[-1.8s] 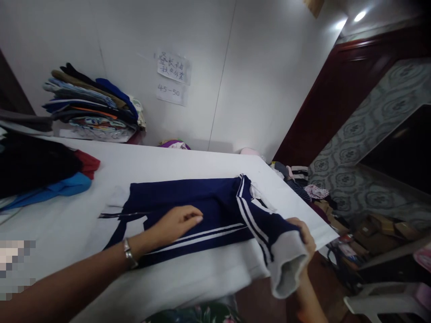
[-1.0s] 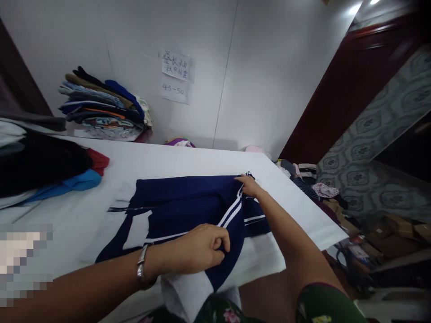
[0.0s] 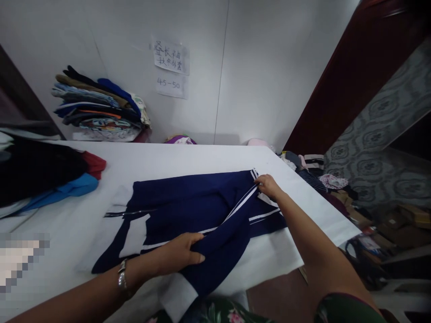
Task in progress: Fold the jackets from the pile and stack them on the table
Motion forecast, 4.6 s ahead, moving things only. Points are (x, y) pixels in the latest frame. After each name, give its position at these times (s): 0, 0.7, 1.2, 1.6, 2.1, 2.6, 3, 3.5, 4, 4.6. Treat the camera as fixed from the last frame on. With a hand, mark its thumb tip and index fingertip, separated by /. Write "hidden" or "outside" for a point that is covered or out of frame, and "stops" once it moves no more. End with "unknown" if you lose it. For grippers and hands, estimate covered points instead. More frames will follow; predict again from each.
right hand: (261, 186)/(254, 184) (259, 184)/(253, 182) (248, 194)/(239, 184) (246, 189)/(240, 182) (254, 179)/(247, 175) (251, 173)/(250, 173) (253, 176)/(251, 173) (234, 182)/(230, 181) (238, 188)/(233, 177) (250, 178)/(240, 173)

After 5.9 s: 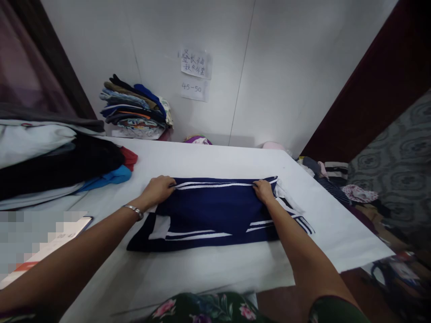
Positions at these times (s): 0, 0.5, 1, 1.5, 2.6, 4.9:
navy jacket with white stripes: (217, 212) (215, 212) (211, 209) (208, 212) (213, 211) (228, 215)
right hand: (254, 186)/(252, 182) (253, 182)/(251, 180) (232, 200)/(234, 190) (231, 201)/(232, 191) (260, 188)/(257, 185) (156, 208)/(158, 199)

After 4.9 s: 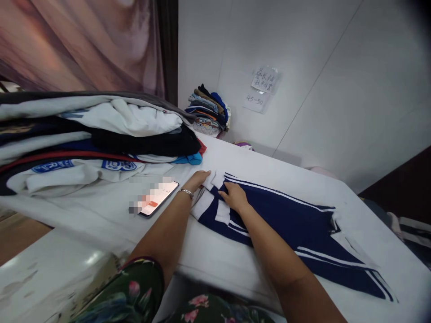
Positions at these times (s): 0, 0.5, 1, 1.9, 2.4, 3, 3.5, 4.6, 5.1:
navy jacket with white stripes: (283, 224) (281, 223) (284, 224) (280, 225) (277, 222) (271, 219) (271, 220) (264, 215) (262, 215)
left hand: (212, 171)/(211, 176) (212, 171)/(211, 172) (210, 168)/(211, 175) (202, 194)/(201, 196) (220, 189)/(223, 182) (219, 185)/(219, 180) (218, 184)/(219, 183) (235, 199)/(234, 190) (225, 196)/(231, 197)
right hand: (220, 191)/(222, 185) (217, 194)/(220, 186) (229, 189)/(227, 189) (229, 200)/(222, 197) (227, 206)/(225, 194) (274, 211)/(267, 209) (271, 221)/(268, 212) (280, 220)/(281, 208) (298, 202)/(302, 197)

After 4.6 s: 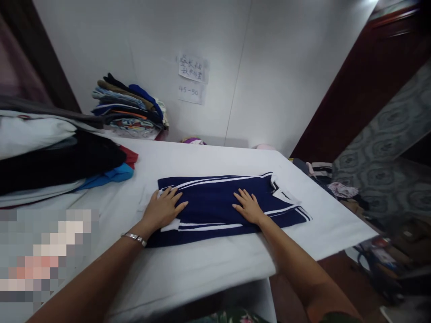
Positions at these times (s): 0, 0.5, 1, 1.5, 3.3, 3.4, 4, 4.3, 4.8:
navy jacket with white stripes: (219, 205) (218, 206) (213, 206) (215, 209) (217, 204) (217, 203) (221, 202) (223, 204) (229, 209)
left hand: (185, 203)/(183, 194) (173, 204)/(182, 202) (169, 208)/(181, 205) (168, 212)/(180, 209) (176, 208)/(182, 204) (179, 205)/(183, 202) (193, 215)/(194, 206) (176, 228)/(180, 222) (149, 225)/(135, 220)
right hand: (233, 204)/(233, 192) (246, 182)/(249, 176) (255, 178)/(257, 176) (269, 176)/(267, 176) (306, 211)/(302, 208) (306, 211)/(303, 208) (250, 227)/(245, 214) (251, 222)/(244, 219) (237, 234)/(229, 221)

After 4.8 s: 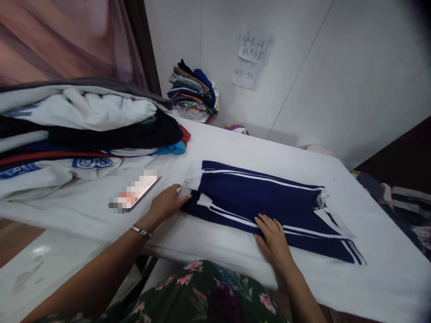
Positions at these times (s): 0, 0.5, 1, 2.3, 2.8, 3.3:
navy jacket with white stripes: (256, 206) (254, 204) (250, 200) (244, 198) (243, 200) (245, 203)
left hand: (189, 195)/(180, 188) (181, 190)/(181, 187) (214, 181)/(211, 170) (200, 188)/(209, 184) (200, 187)/(209, 184) (211, 182)/(210, 175)
right hand: (258, 234)/(254, 218) (257, 235)/(253, 223) (236, 210)/(238, 196) (306, 188)/(306, 185) (310, 183)/(313, 182) (306, 179)/(307, 173)

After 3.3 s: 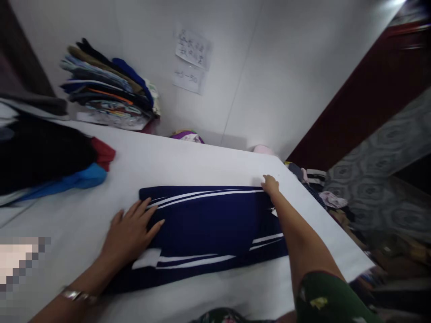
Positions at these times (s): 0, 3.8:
left hand: (158, 221)/(156, 208) (125, 214)/(107, 201)
right hand: (261, 183)/(261, 177) (236, 248)/(234, 229)

